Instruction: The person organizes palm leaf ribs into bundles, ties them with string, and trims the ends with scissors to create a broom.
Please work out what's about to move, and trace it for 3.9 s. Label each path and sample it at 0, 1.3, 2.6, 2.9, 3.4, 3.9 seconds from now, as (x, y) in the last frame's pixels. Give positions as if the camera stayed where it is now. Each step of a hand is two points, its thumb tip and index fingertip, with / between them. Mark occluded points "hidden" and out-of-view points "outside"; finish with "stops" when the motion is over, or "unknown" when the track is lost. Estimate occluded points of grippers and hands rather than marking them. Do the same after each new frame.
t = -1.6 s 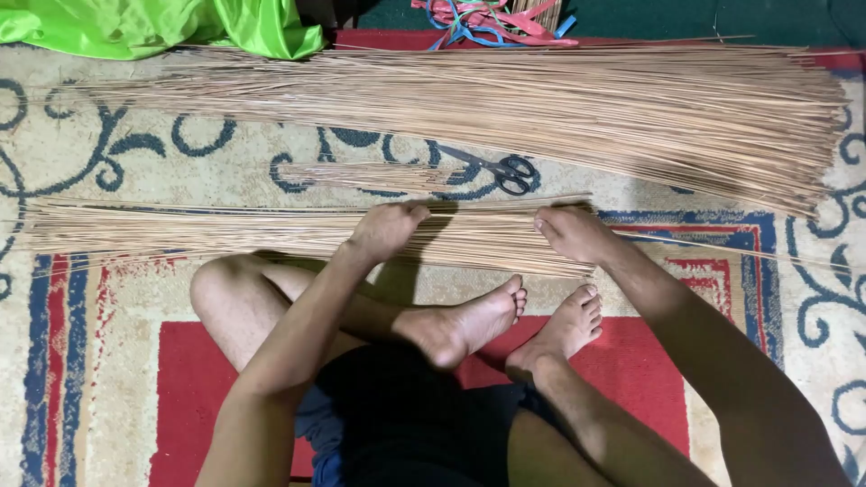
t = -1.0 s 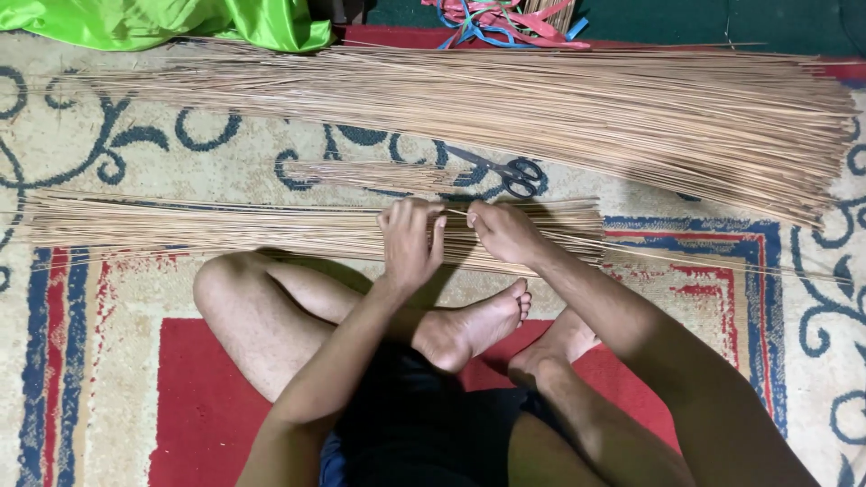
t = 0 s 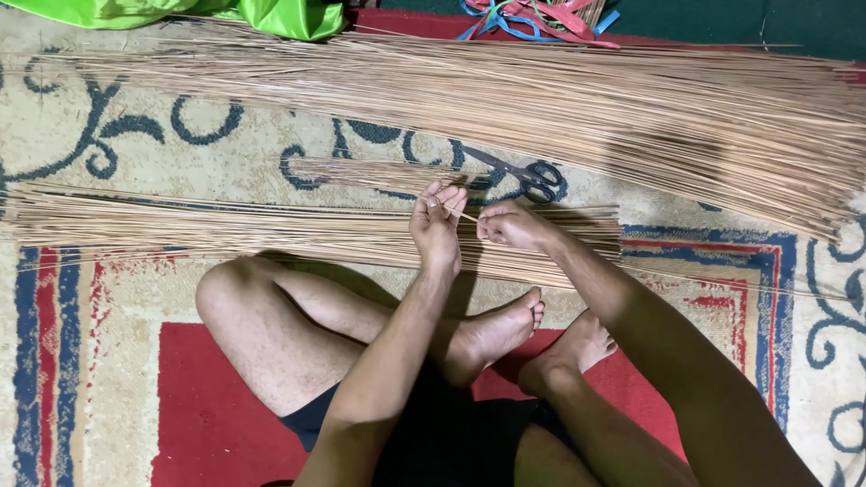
black-handled scissors: (517, 172) (487, 173) (456, 184) (451, 186) (459, 179) (526, 184)
a few thin palm ribs: (575, 254) (517, 235) (518, 245) (521, 244) (535, 250) (558, 261)
left hand: (428, 201)/(433, 184) (442, 205)/(453, 196) (444, 208)/(456, 195) (439, 212)/(450, 199) (434, 217)/(443, 204) (430, 214)/(438, 201)
right hand: (485, 224)/(483, 237) (502, 199)/(524, 176) (482, 198)/(489, 173) (474, 193)/(484, 177) (491, 196)/(504, 177) (559, 202)/(556, 188)

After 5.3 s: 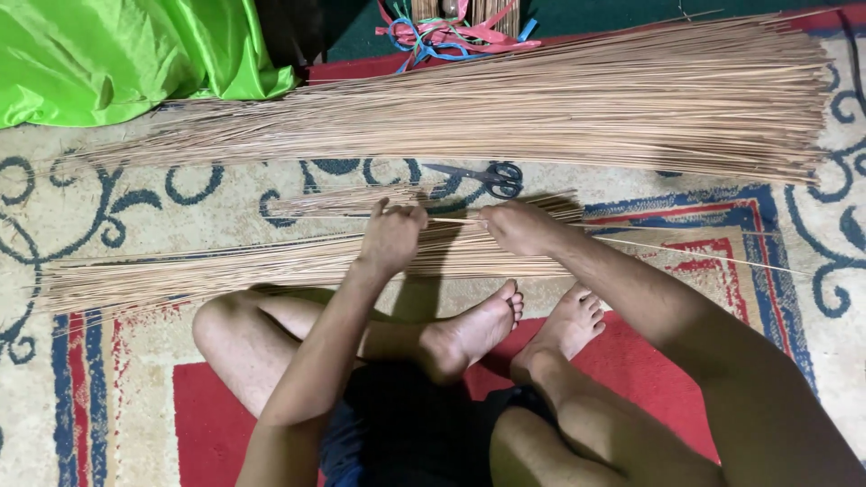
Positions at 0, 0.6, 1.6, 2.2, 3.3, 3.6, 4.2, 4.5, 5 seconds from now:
a few thin palm ribs: (534, 227) (447, 230) (382, 241) (342, 236) hidden hidden hidden hidden hidden
left hand: (405, 233)/(415, 227) (439, 239)/(448, 230) (421, 242)/(431, 238) (432, 235)/(439, 232) (420, 225)/(414, 208) (418, 225)/(412, 216) (381, 173)/(374, 161) (387, 171)/(379, 175) (394, 149)/(391, 152)
right hand: (490, 228)/(488, 234) (473, 235)/(465, 237) (491, 234)/(483, 234) (580, 224)/(572, 218) (566, 199)/(565, 178) (566, 207)/(562, 192) (493, 180)/(490, 168) (462, 164)/(463, 154) (451, 169)/(452, 160)

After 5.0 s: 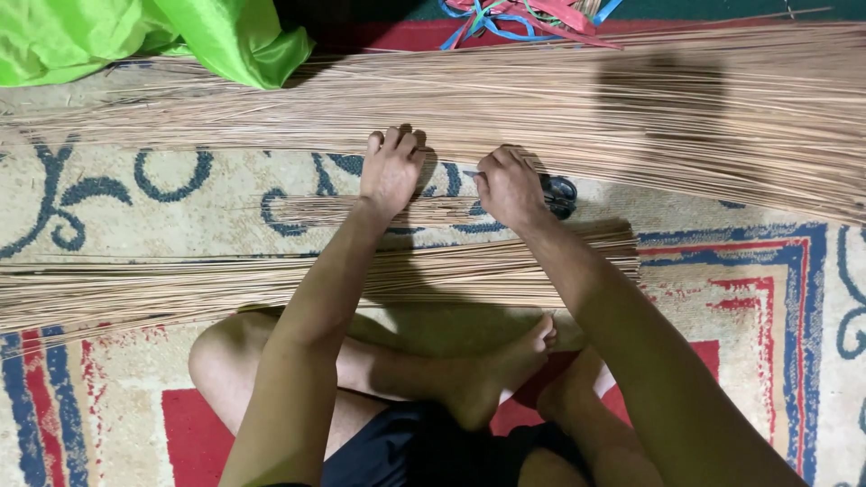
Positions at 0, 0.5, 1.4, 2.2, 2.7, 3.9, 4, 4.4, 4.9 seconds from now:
a few thin palm ribs: hidden (462, 167) (495, 234) (456, 240) (402, 233) (352, 245) (349, 242) (347, 241) (357, 250)
left hand: (419, 157)/(416, 160) (418, 165)/(416, 163) (469, 242)/(471, 239) (478, 250)/(474, 246) (404, 240)/(394, 234) (511, 242)/(509, 240) (509, 244)/(509, 242) (506, 247)/(507, 245) (495, 236)/(497, 233)
right hand: (480, 180)/(483, 171) (486, 181)/(489, 163) (494, 239)/(496, 239) (516, 250)/(514, 246) (595, 250)/(590, 243) (617, 245)/(612, 244) (610, 246)/(607, 241) (606, 242)/(609, 242) (621, 241)/(624, 220)

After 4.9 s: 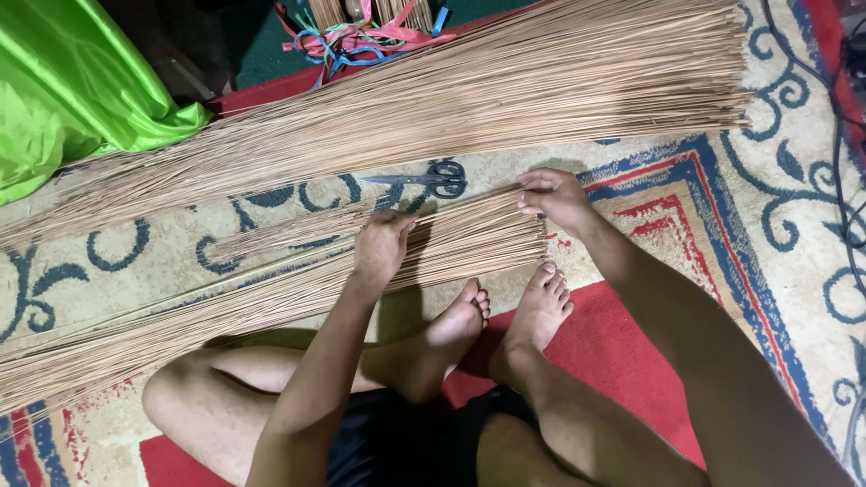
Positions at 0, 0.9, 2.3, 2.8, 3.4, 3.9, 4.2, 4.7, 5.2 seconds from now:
a few thin palm ribs: (284, 264) (290, 262) (302, 266) (328, 256) (357, 248) (381, 245) (409, 231) (467, 229) (496, 229)
left hand: (411, 224)/(414, 222) (421, 213)/(432, 207) (436, 239)/(434, 242) (399, 243)/(403, 245) (380, 245)/(382, 248) (400, 241)/(403, 244) (360, 249)/(366, 245) (400, 252)/(403, 248) (395, 253)/(404, 254)
right hand: (523, 197)/(522, 178) (533, 165)/(542, 151) (458, 232)/(456, 230) (474, 231)/(467, 231) (484, 228)/(478, 228) (443, 238)/(437, 234) (479, 220)/(474, 223) (452, 237)/(448, 236) (460, 245)/(452, 244)

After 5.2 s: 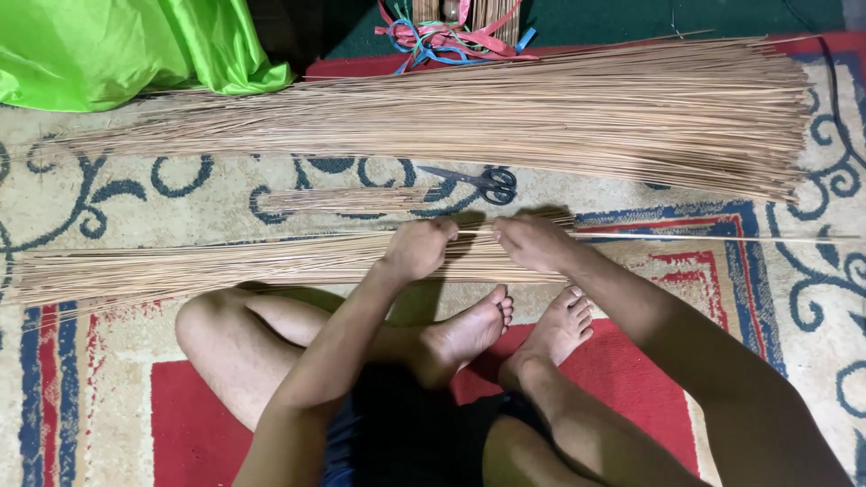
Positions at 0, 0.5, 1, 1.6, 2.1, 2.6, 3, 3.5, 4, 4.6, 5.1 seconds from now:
black-handled scissors: (475, 180) (475, 180) (475, 180) (475, 180) (488, 183) (490, 177) (455, 169) (454, 174) (455, 179) (437, 180) (436, 181)
a few thin palm ribs: (544, 234) (561, 240) (542, 239) (535, 236) (537, 242) (516, 237) (506, 235) (508, 242) (504, 247) (502, 255) (503, 257)
left hand: (442, 236)/(449, 239) (423, 242)/(427, 240) (438, 228)/(435, 225) (423, 211)/(426, 193) (425, 220)/(430, 208) (433, 219)/(439, 206) (433, 220)/(439, 206) (440, 215)/(446, 202) (444, 217)/(451, 203) stops
right hand: (506, 242)/(497, 241) (528, 242)/(523, 246) (459, 230)/(455, 235) (465, 226)/(461, 234) (521, 202)/(523, 191) (517, 209)/(524, 196) (482, 192)/(487, 173) (474, 185)/(499, 173) (482, 184)/(502, 175) (473, 175)/(485, 176) (472, 172)/(483, 175)

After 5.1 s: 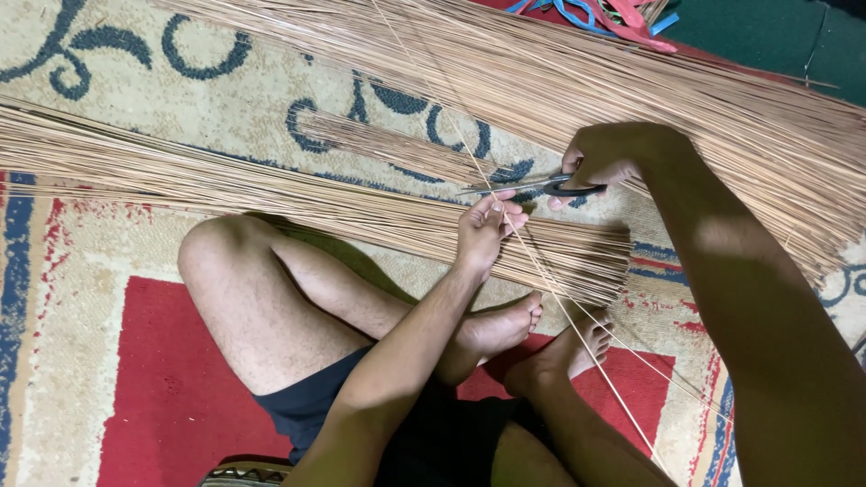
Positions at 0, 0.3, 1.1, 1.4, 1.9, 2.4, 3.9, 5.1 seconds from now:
black-handled scissors: (539, 185) (536, 185) (517, 192) (498, 178) (543, 165) (559, 180) stops
a few thin palm ribs: (543, 269) (540, 268) (539, 275) (535, 278) (540, 283) (540, 276) (533, 230) (402, 203)
left hand: (495, 204)/(508, 192) (492, 203)/(505, 190) (482, 212)/(495, 200) (475, 215)/(488, 204) (471, 208)/(483, 197) (465, 193)/(476, 181) (402, 184)/(412, 181) (482, 238)/(487, 231)
right hand: (579, 191)/(582, 192) (579, 187)/(577, 189) (543, 212)/(553, 195) (528, 202)/(545, 190) (573, 183)/(569, 169) (560, 198)/(553, 203) (568, 249)/(556, 248) (522, 247)/(514, 243)

